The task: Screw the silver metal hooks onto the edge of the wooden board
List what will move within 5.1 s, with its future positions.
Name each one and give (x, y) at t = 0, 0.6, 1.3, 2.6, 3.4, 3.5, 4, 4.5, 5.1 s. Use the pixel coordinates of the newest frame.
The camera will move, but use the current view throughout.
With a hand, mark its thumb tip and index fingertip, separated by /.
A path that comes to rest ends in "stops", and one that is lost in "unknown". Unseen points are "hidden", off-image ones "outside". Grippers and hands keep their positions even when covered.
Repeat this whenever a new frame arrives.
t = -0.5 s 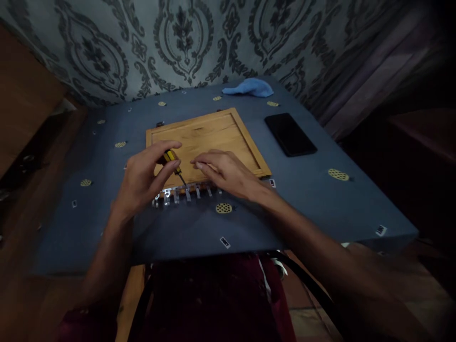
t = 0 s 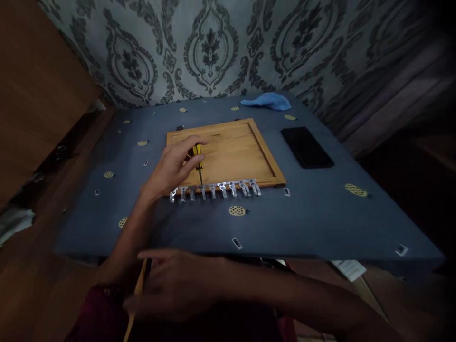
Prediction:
left hand: (205, 156)/(210, 146) (207, 163)/(213, 150) (210, 167)/(215, 152) (208, 170)/(207, 155) (205, 167)/(197, 155) (204, 168)/(197, 155) (204, 165)/(201, 153) (207, 170)/(209, 157) (206, 167)/(211, 150)
right hand: (149, 277)/(134, 287) (203, 172)/(200, 181) (204, 172)/(203, 182) (203, 173)/(202, 182) (205, 174)/(203, 184) stops

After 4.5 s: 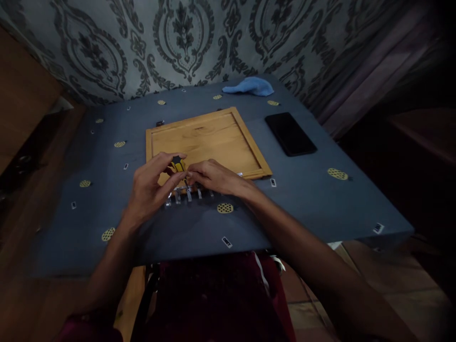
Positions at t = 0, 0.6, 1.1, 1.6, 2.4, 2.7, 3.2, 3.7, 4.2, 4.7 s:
left hand: (186, 172)/(187, 157) (184, 170)/(187, 150) (182, 166)/(188, 149) (176, 168)/(182, 150) (179, 165)/(181, 150) (178, 165)/(181, 149) (179, 168)/(184, 152) (175, 167)/(178, 152) (176, 168)/(179, 154) (178, 168)/(182, 155)

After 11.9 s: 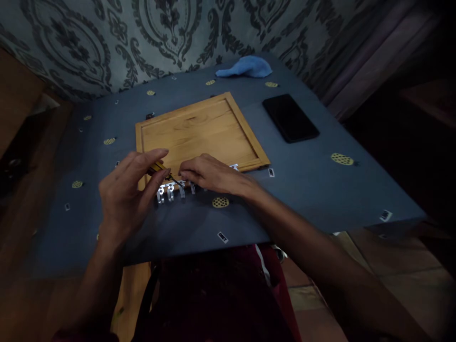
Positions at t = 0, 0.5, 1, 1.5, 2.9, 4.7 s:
yellow and black screwdriver: (162, 171) (165, 171) (165, 171) (152, 172) (162, 173) (160, 185)
left hand: (165, 169)/(171, 152) (166, 168)/(175, 153) (166, 168)/(175, 154) (153, 168)/(158, 149) (164, 170)/(169, 157) unknown
right hand: (183, 174)/(185, 183) (183, 174)/(187, 184) (183, 174)/(187, 184) (183, 174)/(187, 183) (183, 174)/(186, 183) (154, 201)/(165, 198)

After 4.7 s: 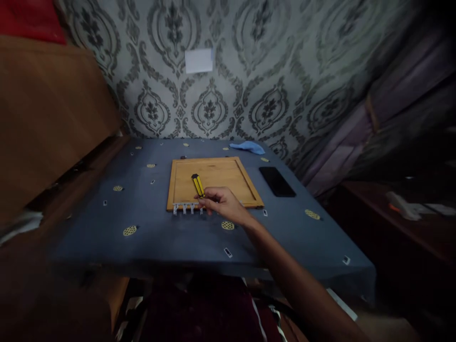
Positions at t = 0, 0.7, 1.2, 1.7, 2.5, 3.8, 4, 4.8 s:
yellow and black screwdriver: (200, 192) (195, 184) (199, 187) (189, 182) (187, 181) (192, 182) stops
right hand: (196, 199)/(198, 203) (190, 193)/(194, 200) (196, 195)/(197, 198) (201, 183)/(193, 180) (199, 189)/(197, 198) (198, 186)/(192, 194) (199, 187)/(193, 195) (199, 190)/(199, 199)

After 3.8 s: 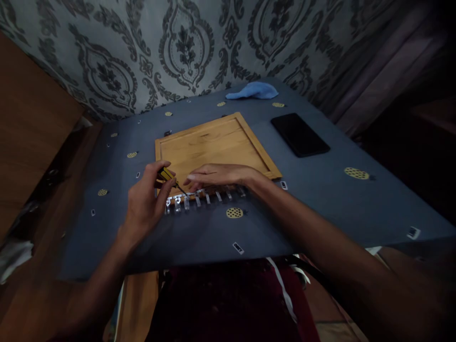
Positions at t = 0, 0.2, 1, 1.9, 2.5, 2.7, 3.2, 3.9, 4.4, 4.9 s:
left hand: (172, 179)/(170, 165) (174, 178)/(170, 165) (181, 178)/(170, 171) (181, 178)/(175, 171) (169, 181)/(164, 169) (173, 182)/(169, 171) (174, 183)/(171, 171) (178, 182)/(171, 174) (178, 183)/(172, 173) (170, 178)/(161, 170)
right hand: (186, 177)/(184, 186) (187, 179)/(185, 187) (186, 183)/(192, 192) stops

